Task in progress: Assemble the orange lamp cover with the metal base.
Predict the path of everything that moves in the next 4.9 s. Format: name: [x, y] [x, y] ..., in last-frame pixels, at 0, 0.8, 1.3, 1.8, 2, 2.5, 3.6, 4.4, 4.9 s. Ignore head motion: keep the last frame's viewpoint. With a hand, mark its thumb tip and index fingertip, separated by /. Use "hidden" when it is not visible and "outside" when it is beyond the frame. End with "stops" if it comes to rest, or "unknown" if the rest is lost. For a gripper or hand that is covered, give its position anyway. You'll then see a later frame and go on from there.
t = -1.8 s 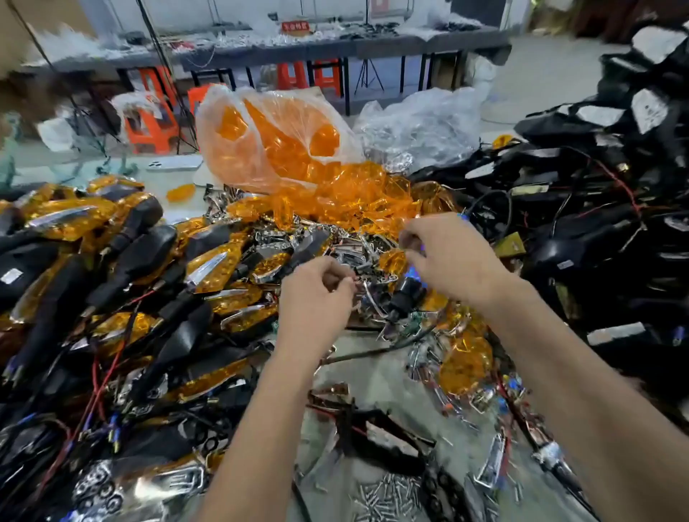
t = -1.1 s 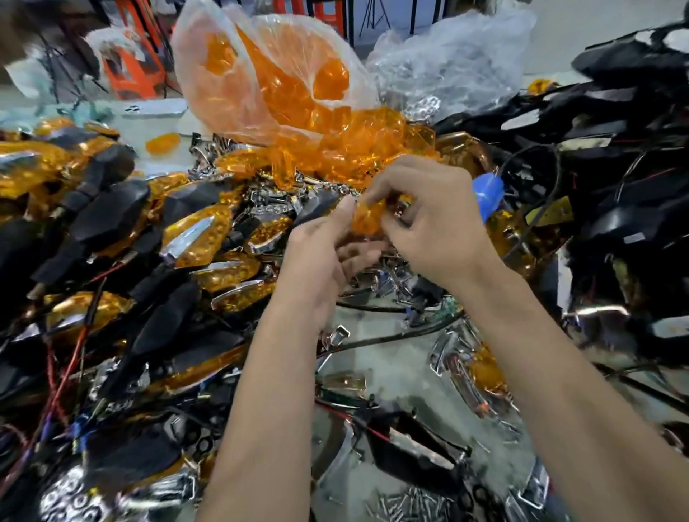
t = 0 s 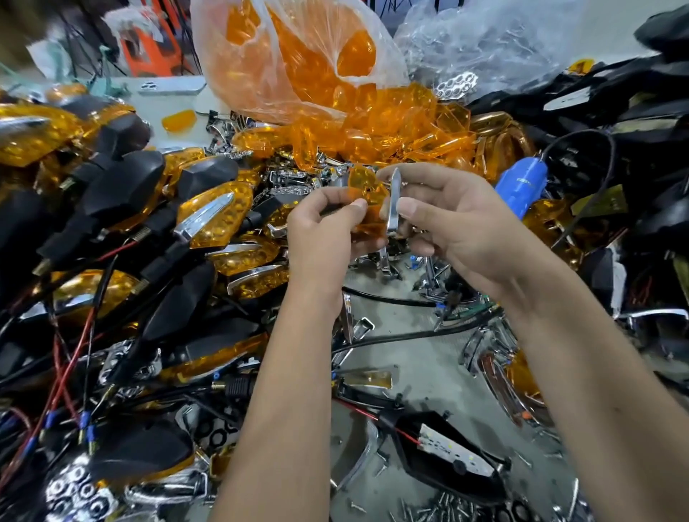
orange lamp cover: [368, 200] [376, 204] [362, 201] [356, 196] [365, 200] [389, 206] [373, 198] [399, 202] [402, 198]
chrome trim strip: [394, 200] [383, 236] [377, 257] [379, 255] [421, 222] [411, 190] [383, 201] [398, 210] [399, 204]
left hand: [358, 207]/[360, 202] [372, 202]/[374, 197] [359, 201]/[356, 202] [351, 196]/[347, 201] [360, 201]/[356, 206] [387, 204]/[376, 217] [383, 193]/[374, 203] [404, 216]/[393, 210] [403, 208]/[395, 204]
right hand: [401, 206]/[384, 181] [394, 223]/[393, 212] [383, 299]/[402, 285] [391, 277]/[398, 277] [413, 214]/[423, 215] [412, 190]/[428, 202] [391, 220]/[402, 200] [394, 241]/[412, 229] [394, 239]/[413, 224]

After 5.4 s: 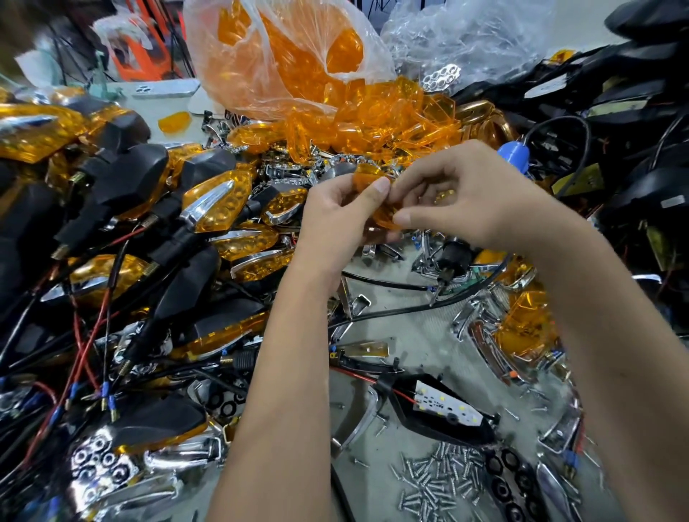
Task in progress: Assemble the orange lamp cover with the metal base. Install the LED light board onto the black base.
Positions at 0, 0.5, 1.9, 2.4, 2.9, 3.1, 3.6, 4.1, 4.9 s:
orange lamp cover: [377, 199] [372, 205] [396, 225] [425, 245] [436, 254] stops
chrome trim strip: [379, 196] [370, 204] [394, 225] hidden hidden hidden hidden hidden hidden
black lamp base with cable: hidden hidden hidden hidden hidden hidden hidden [568, 67] [366, 117]
left hand: [382, 186]/[390, 198] [383, 211]/[384, 198] [407, 230]/[394, 224] [436, 250]/[430, 215] [449, 247]/[443, 220] [463, 221]/[449, 200] [593, 236]/[584, 220] [528, 135]/[533, 145] [354, 96]/[380, 111]
right hand: [396, 220]/[396, 209] [448, 219]/[453, 223] [430, 192]/[427, 177] [456, 206]/[463, 204] [592, 200]/[580, 162] [575, 183]/[580, 160] [629, 163]/[606, 168] [563, 111]/[546, 74] [394, 127]/[377, 116]

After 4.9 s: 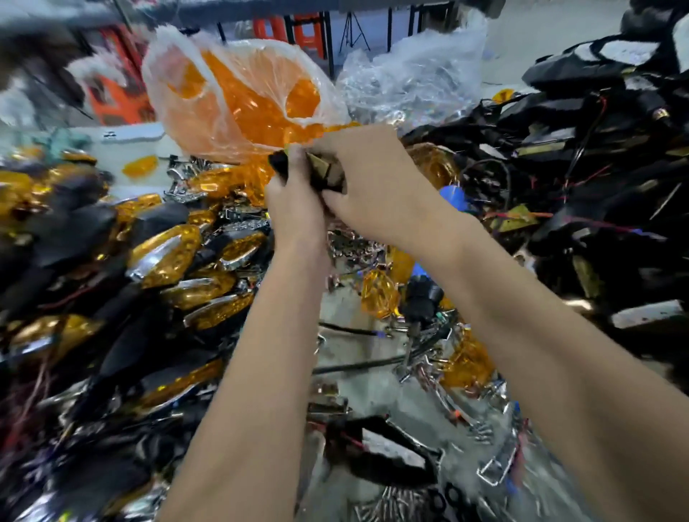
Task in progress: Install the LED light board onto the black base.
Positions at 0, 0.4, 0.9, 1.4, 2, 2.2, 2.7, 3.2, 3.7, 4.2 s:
black lamp base with cable: [307, 170] [254, 224] [310, 261] [318, 249] [333, 253] [332, 250] [353, 268] [319, 253] [323, 252] [326, 254]
white LED board: [319, 166] [316, 204] [313, 252] [324, 245] [332, 248] [332, 248] [352, 265] [315, 248] [321, 246] [321, 248]
left hand: [295, 151]/[322, 162] [236, 186]/[267, 193] [303, 238]/[320, 229] [324, 253]/[335, 238] [332, 251]/[335, 236] [333, 245]/[325, 231] [338, 245]/[332, 225] [308, 248]/[322, 224] [310, 236]/[324, 214] [304, 233]/[312, 220]
right hand: [329, 181]/[315, 170] [254, 192]/[236, 198] [309, 228]/[303, 225] [326, 230]/[325, 227] [332, 225]/[331, 226] [335, 227]/[326, 224] [335, 238]/[327, 236] [321, 244]/[329, 246] [331, 249]/[334, 248] [317, 254]/[329, 253]

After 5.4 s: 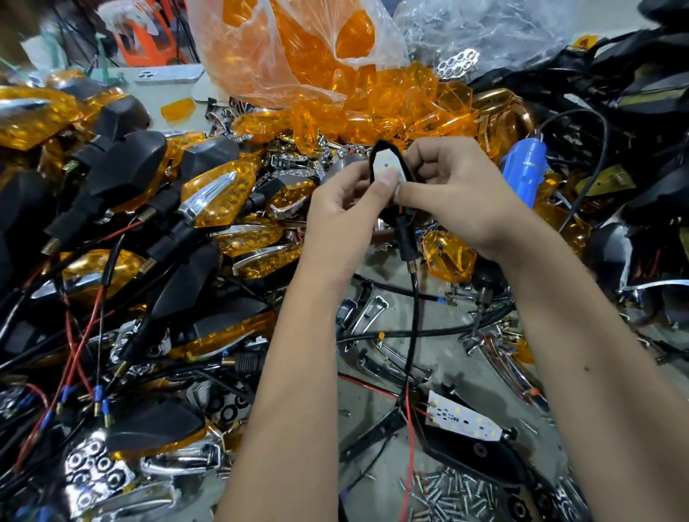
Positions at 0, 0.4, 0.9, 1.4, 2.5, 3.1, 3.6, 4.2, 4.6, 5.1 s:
black lamp base with cable: [391, 181] [384, 194] [402, 193] [404, 191] [401, 196] [411, 243] [400, 238] [350, 219] [337, 217] [357, 217]
white LED board: [389, 173] [385, 188] [404, 188] [406, 185] [404, 189] [412, 244] [401, 237] [351, 217] [338, 213] [356, 208]
left hand: [387, 177]/[396, 169] [381, 176]/[400, 174] [405, 195]/[407, 204] [403, 195]/[407, 210] [405, 197]/[405, 214] [408, 220]/[418, 229] [397, 216]/[411, 239] [335, 201]/[359, 205] [318, 199]/[331, 180] [342, 197]/[363, 195]
right hand: [388, 191]/[395, 190] [391, 164]/[402, 173] [414, 167]/[429, 175] [419, 156]/[419, 167] [415, 159]/[419, 170] [410, 210]/[408, 215] [404, 197]/[408, 194] [398, 165]/[400, 173] [317, 163]/[277, 159] [411, 128]/[395, 138]

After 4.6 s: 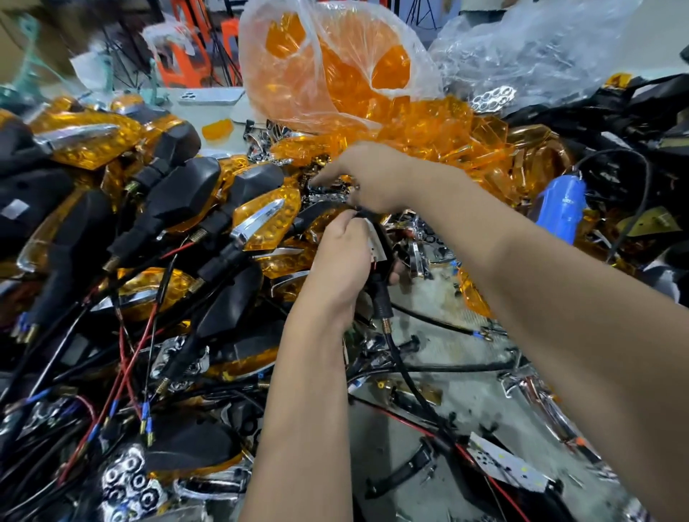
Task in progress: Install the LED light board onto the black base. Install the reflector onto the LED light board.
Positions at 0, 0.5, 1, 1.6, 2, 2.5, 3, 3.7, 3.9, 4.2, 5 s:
black lamp base with cable: [374, 244] [394, 245] [416, 247] [427, 240] [418, 249] [414, 248] [415, 247] [409, 245] stops
white LED board: [375, 240] [393, 237] [414, 240] [425, 233] [408, 231] hidden hidden hidden hidden hidden hidden
chrome multi-hole reflector: hidden [444, 168] [485, 219] [485, 234] [435, 236] [423, 244] [425, 244] [417, 243] [416, 242] [416, 246] [408, 242]
left hand: [356, 225]/[370, 207] [380, 225]/[402, 224] [404, 227]/[426, 230] [413, 218]/[442, 215] [400, 215]/[431, 220] [402, 217]/[433, 217] [401, 222]/[430, 222] [395, 221]/[420, 219] [395, 221]/[419, 222] [396, 224]/[417, 224] [395, 192]/[430, 200]
right hand: [354, 189]/[316, 183] [454, 163]/[439, 172] [470, 209]/[504, 216] [494, 170]/[473, 201] [430, 229]/[424, 191] [422, 245]/[413, 193] [422, 247]/[413, 197] [416, 241]/[409, 191] [416, 239]/[407, 190] [412, 245]/[403, 197] [408, 240]/[412, 156]

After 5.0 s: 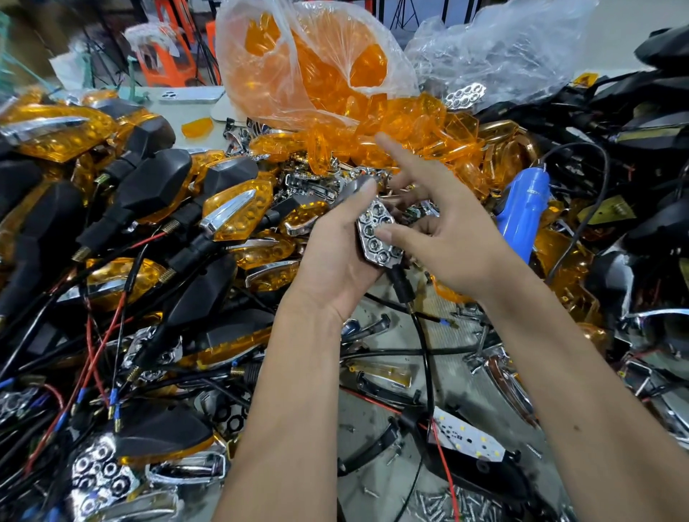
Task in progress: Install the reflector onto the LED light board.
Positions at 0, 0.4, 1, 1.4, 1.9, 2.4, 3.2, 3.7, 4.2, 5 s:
black lamp base with cable: [380, 237] [385, 213] [398, 209] [398, 209] [403, 209] [401, 212] [394, 219] [392, 217] [376, 223] [366, 231]
chrome multi-hole reflector: [378, 231] [377, 204] [391, 203] [391, 205] [396, 205] [395, 206] [388, 216] [389, 215] [373, 220] [362, 226]
left hand: [364, 183]/[400, 191] [368, 174]/[382, 180] [385, 208]/[380, 191] [384, 209]/[371, 191] [382, 203]/[383, 191] [380, 201]/[382, 194] [369, 191]/[372, 181] [379, 179]/[392, 190] [372, 185]/[399, 194] [360, 200]/[374, 202]
right hand: [377, 229]/[378, 147] [387, 200]/[384, 217] [398, 210]/[389, 214] [397, 213]/[404, 219] [396, 217]/[395, 215] [396, 219]/[398, 218] [389, 221]/[395, 224] [389, 221]/[383, 221] [384, 234]/[388, 220] [424, 229]/[459, 240]

